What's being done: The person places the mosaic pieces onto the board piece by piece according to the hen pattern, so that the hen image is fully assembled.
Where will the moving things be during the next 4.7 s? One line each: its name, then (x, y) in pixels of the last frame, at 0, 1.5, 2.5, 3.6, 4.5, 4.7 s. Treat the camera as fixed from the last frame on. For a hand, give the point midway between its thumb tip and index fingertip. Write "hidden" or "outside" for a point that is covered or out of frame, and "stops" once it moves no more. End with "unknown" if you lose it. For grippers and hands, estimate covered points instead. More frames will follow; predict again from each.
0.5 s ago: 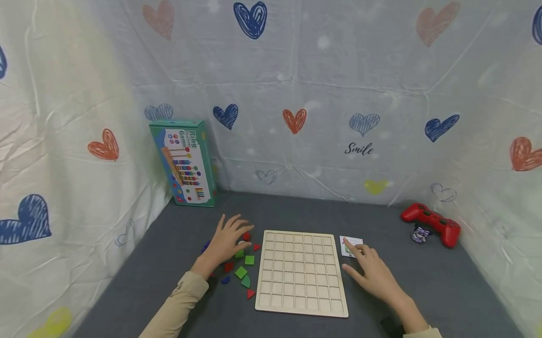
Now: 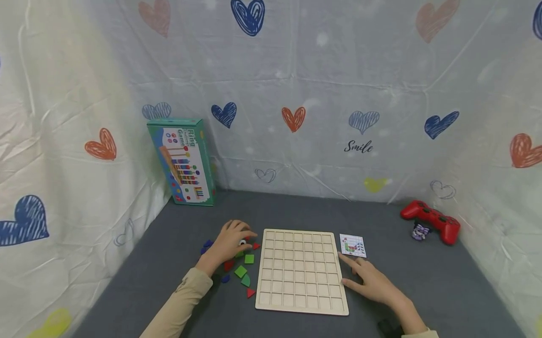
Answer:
red triangle mosaic piece: (256, 246) (259, 244) (267, 249) (271, 252) stops
left hand: (253, 242) (259, 246) (267, 253) (269, 253) (246, 243) (244, 241)

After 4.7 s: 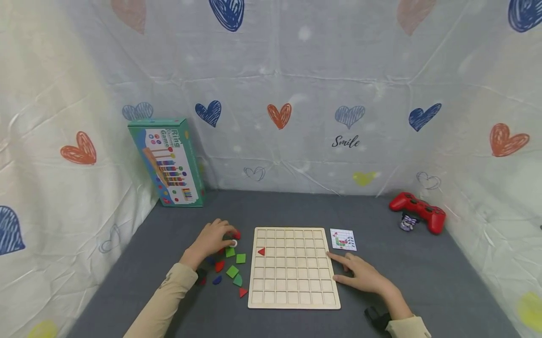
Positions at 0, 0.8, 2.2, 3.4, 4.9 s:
red quarter-circle mosaic piece: (237, 235) (237, 235) (253, 234) (266, 239) (270, 242)
left hand: (235, 241) (236, 235) (250, 237) (263, 244) (267, 246)

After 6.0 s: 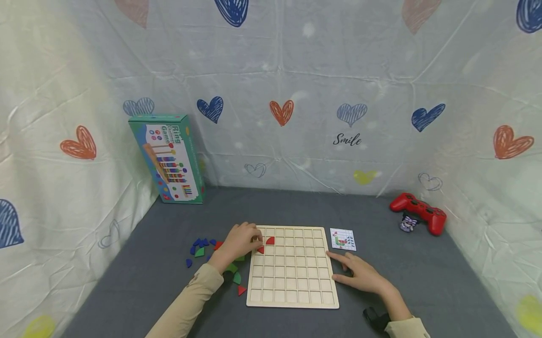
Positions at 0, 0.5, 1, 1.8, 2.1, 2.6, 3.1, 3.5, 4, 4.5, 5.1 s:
round white eye mosaic piece: hidden hidden hidden (233, 241) (232, 241) (235, 239) (244, 239) (253, 242) (260, 246) (266, 249) (266, 248)
left hand: (261, 246) (260, 251) (247, 246) (230, 240) (231, 241) (234, 241) (244, 241) (252, 243) (261, 248) (264, 250) (266, 251)

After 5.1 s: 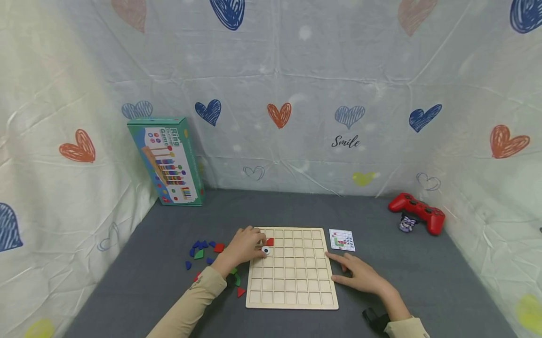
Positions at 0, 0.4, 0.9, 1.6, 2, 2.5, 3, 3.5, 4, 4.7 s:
green square mosaic piece: (228, 251) (228, 251) (228, 251) (228, 251) (228, 251) (228, 251) (228, 251) (229, 250) (230, 249) (249, 252)
left hand: (265, 252) (265, 253) (269, 252) (268, 254) (262, 252) (249, 251) (238, 255) (230, 252) (230, 251) (249, 254)

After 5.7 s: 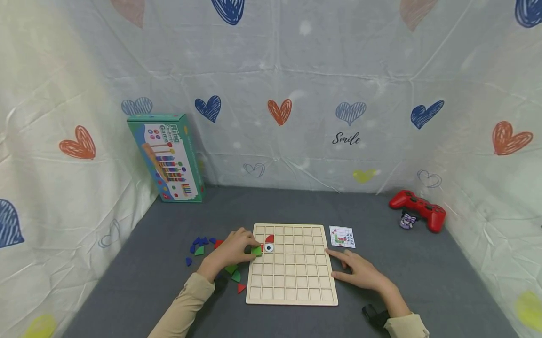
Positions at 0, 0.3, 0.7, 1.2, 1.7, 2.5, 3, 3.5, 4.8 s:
green square mosaic piece: (257, 251) (261, 252) (265, 256) stops
green square mosaic piece: (239, 254) (239, 254) (239, 254) (239, 254) (239, 254) (239, 254) (239, 254) (243, 253) (265, 267)
left hand: (257, 253) (260, 253) (265, 257) (269, 260) (267, 259) (243, 256) (239, 255) (241, 256) (265, 269)

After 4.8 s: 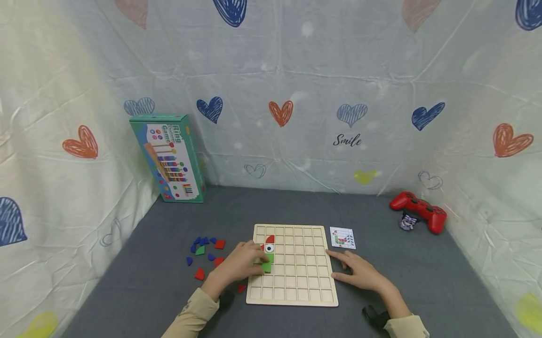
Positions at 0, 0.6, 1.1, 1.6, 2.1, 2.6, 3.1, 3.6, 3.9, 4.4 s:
left hand: (266, 269) (268, 273) (259, 266) (245, 268) (238, 279) (239, 281) (238, 281) (239, 282) stops

